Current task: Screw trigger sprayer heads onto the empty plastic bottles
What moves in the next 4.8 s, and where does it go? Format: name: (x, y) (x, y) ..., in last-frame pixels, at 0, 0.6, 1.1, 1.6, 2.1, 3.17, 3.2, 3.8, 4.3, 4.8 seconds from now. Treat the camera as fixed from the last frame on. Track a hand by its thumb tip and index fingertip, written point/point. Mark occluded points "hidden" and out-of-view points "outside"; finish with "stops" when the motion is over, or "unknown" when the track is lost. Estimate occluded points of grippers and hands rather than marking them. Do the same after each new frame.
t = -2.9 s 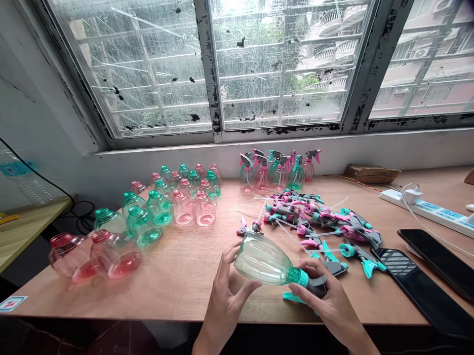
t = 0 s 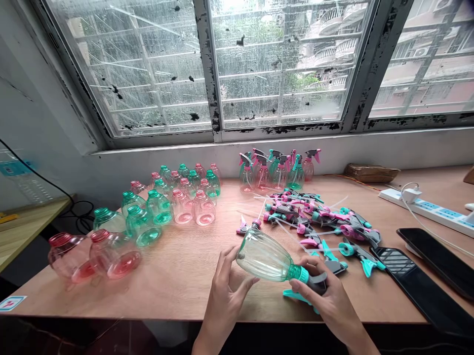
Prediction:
left hand: (256, 273)/(246, 247) (256, 273)/(246, 244) (258, 275)/(249, 245) (253, 268)/(246, 245) (254, 272)/(245, 249) (250, 269)/(247, 247) (250, 269)/(247, 247) (259, 282)/(245, 252) (251, 273)/(245, 246) (250, 271)/(245, 248)

